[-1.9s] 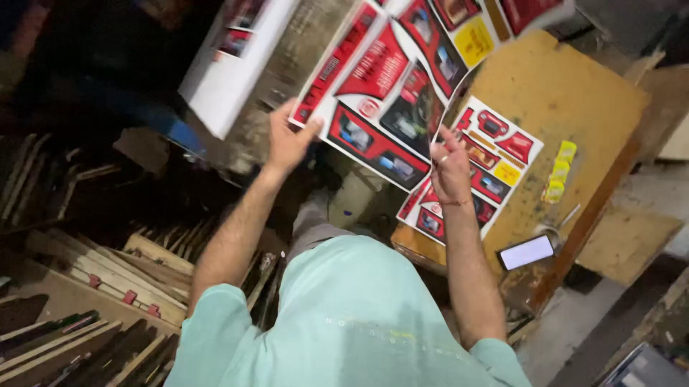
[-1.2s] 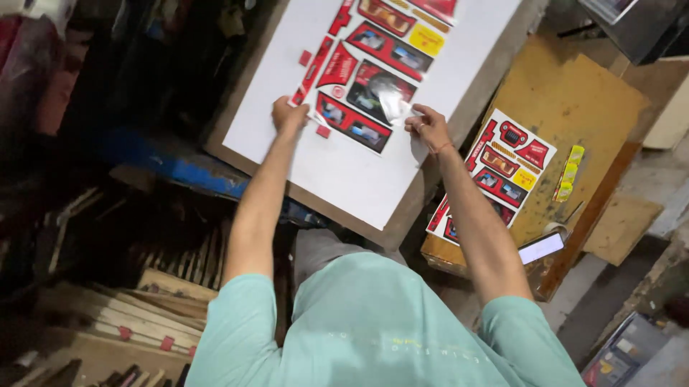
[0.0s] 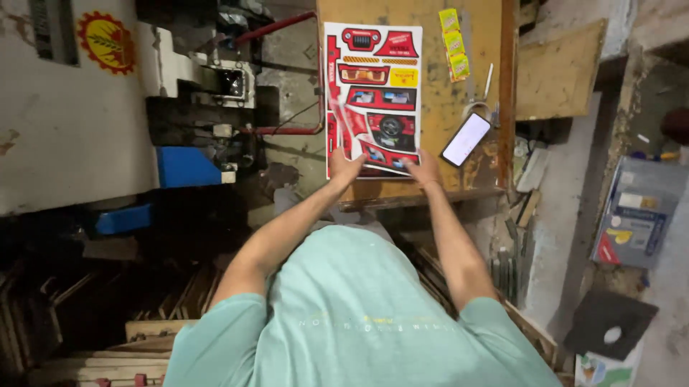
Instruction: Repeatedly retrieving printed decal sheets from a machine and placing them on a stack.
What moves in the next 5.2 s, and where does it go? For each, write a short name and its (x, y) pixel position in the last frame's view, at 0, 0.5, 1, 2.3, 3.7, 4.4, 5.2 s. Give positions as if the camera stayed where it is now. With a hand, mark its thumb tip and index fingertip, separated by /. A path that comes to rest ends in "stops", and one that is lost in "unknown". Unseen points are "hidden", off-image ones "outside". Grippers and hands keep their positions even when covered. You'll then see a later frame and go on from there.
red printed decal sheet: (374, 102) (248, 36) (177, 22) hidden outside hidden hidden
red printed decal sheet: hidden (399, 86) (399, 86) (371, 96) (184, 11) hidden hidden
red printed decal sheet: hidden hidden hidden hidden (308, 78) (363, 92) (301, 77)
left hand: (366, 156)/(357, 152) (192, 130)/(183, 113) (140, 102)/(135, 104) (353, 185)/(350, 174) (124, 89)/(117, 90) (200, 149)/(196, 141) (307, 142)/(305, 127)
right hand: (402, 159)/(411, 150) (321, 112)/(317, 85) (244, 75)/(243, 55) (340, 164)/(344, 162) (216, 64)/(213, 51) (317, 162)/(331, 163) (362, 143)/(357, 127)

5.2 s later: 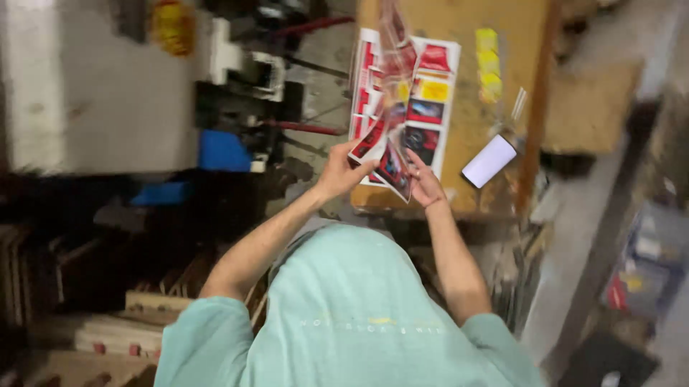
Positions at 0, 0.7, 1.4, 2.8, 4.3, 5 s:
red printed decal sheet: (394, 102) outside outside outside hidden hidden
red printed decal sheet: (422, 113) (422, 113) (422, 113) (275, 33) hidden hidden
red printed decal sheet: hidden hidden hidden (368, 88) (377, 98) (349, 59)
left hand: (373, 160)/(372, 145) (171, 87)/(166, 86) (113, 108)/(98, 100) (199, 98)/(196, 88) (271, 152)/(269, 142) (337, 131)/(336, 124)
right hand: (408, 166)/(404, 150) (264, 69)/(269, 52) (374, 140)/(377, 149) (320, 101)/(317, 82) (346, 169)/(352, 169) (387, 149)/(386, 137)

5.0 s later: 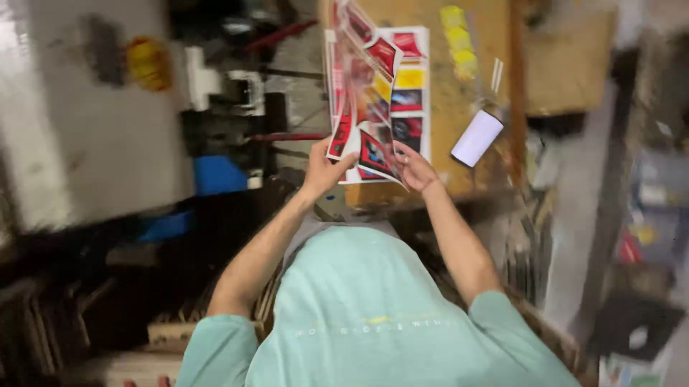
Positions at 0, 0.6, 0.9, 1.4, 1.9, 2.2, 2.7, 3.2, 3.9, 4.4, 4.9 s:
red printed decal sheet: (366, 91) (32, 50) (19, 39) outside outside outside outside outside hidden hidden hidden
red printed decal sheet: (404, 105) (404, 105) (404, 105) (404, 105) (373, 105) (364, 104) (249, 62) (149, 38) (38, 77) stops
red printed decal sheet: hidden hidden hidden hidden hidden hidden (397, 93) (397, 93) (397, 93) (375, 97) (358, 80)
left hand: (352, 153)/(349, 145) (156, 124)/(150, 122) (161, 119)/(155, 121) (81, 171)/(66, 166) (342, 193)/(341, 180) (354, 160)/(349, 154) (202, 145)/(193, 132) (137, 116)/(133, 117) (67, 176)/(51, 172) (342, 185)/(340, 173) (349, 147)/(346, 139)
right hand: (398, 155)/(393, 142) (246, 82)/(247, 68) (258, 78)/(256, 67) (338, 153)/(357, 151) (346, 169)/(354, 172) (393, 166)/(403, 156) (328, 119)/(323, 97) (237, 87)/(240, 71) (336, 150)/(351, 147) (344, 162)/(352, 162) (397, 142)/(392, 132)

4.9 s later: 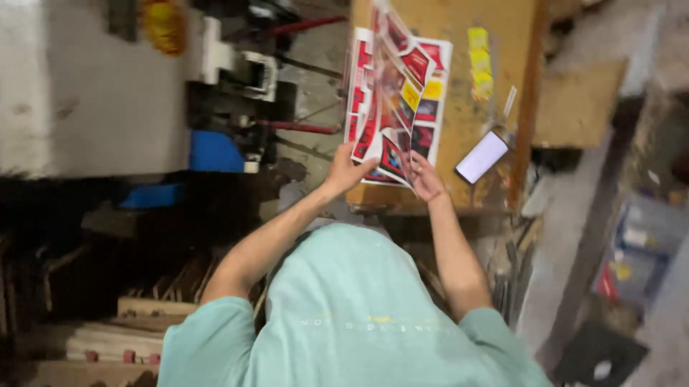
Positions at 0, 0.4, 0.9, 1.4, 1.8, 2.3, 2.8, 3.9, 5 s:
red printed decal sheet: (390, 97) (227, 29) (182, 10) (92, 22) (92, 22) (92, 22) (92, 22) hidden hidden
red printed decal sheet: (425, 113) (425, 113) (425, 113) (425, 113) (401, 113) (376, 107) (257, 28) (71, 20) (71, 20)
red printed decal sheet: hidden hidden hidden hidden hidden hidden (386, 101) (386, 101) (338, 68)
left hand: (374, 159)/(372, 151) (185, 121)/(178, 109) (160, 89)/(155, 91) (91, 114)/(79, 109) (263, 150)/(259, 143) (356, 155)/(353, 148) (187, 107)/(181, 93) (64, 97)/(47, 90) (312, 123)/(312, 108)
right hand: (413, 162)/(409, 151) (309, 99)/(308, 80) (257, 71)/(263, 55) (342, 119)/(350, 124) (348, 164)/(355, 167) (399, 167)/(408, 164) (320, 101)/(319, 84) (315, 98)/(322, 97) (365, 140)/(362, 128)

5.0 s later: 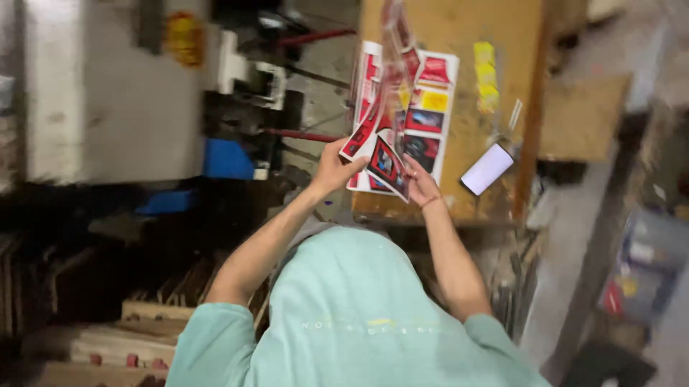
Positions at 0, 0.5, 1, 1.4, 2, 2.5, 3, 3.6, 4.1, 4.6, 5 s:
red printed decal sheet: (390, 102) (201, 32) (201, 24) (84, 39) (84, 39) (84, 39) (84, 39) hidden hidden hidden hidden
red printed decal sheet: (420, 120) (420, 120) (420, 120) (420, 120) (404, 118) (364, 89) (218, 20) (195, 18) stops
red printed decal sheet: hidden hidden hidden hidden hidden (408, 111) (408, 111) (408, 111) (415, 121) (386, 108) (332, 79)
left hand: (367, 159)/(366, 144) (182, 113)/(174, 105) (196, 103)/(191, 105) (100, 142)/(86, 136) (379, 199)/(377, 189) (343, 146)/(343, 128) (183, 98)/(179, 97) (171, 111)/(163, 109) (244, 152)/(241, 145) (367, 164)/(365, 159) (299, 131)/(299, 116)
right hand: (407, 165)/(403, 152) (284, 89)/(288, 72) (284, 79)/(284, 69) (353, 147)/(370, 147) (366, 177)/(374, 177) (395, 157)/(391, 140) (276, 84)/(280, 64) (288, 74)/(288, 65) (357, 184)/(369, 182) (394, 171)/(402, 167) (379, 139)/(374, 119)

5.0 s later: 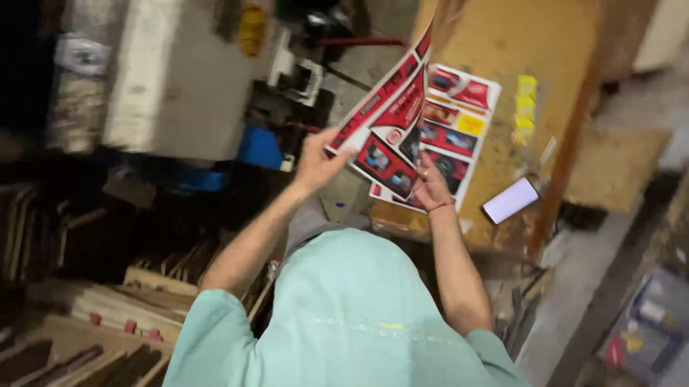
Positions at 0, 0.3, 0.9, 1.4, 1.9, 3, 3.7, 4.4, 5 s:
red printed decal sheet: (398, 108) (266, 36) (238, 12) outside hidden hidden hidden hidden hidden
red printed decal sheet: (450, 138) (450, 138) (450, 138) (450, 138) (417, 142) (251, 25) (162, 3) hidden hidden
red printed decal sheet: hidden hidden hidden hidden hidden (419, 138) (419, 138) (407, 132) (379, 109)
left hand: (353, 150)/(355, 136) (226, 110)/(223, 101) (221, 84)/(209, 79) (151, 122)/(143, 113) (375, 214)/(376, 205) (206, 93)/(201, 89) (148, 105)/(135, 97) (370, 209)/(370, 195) (341, 150)/(342, 135)
right hand: (415, 164)/(412, 144) (347, 113)/(351, 92) (319, 83)/(319, 71) (369, 183)/(393, 187) (377, 193)/(383, 190) (301, 91)/(308, 76) (373, 144)/(381, 151) (362, 185)/(370, 186) (400, 165)/(397, 146)

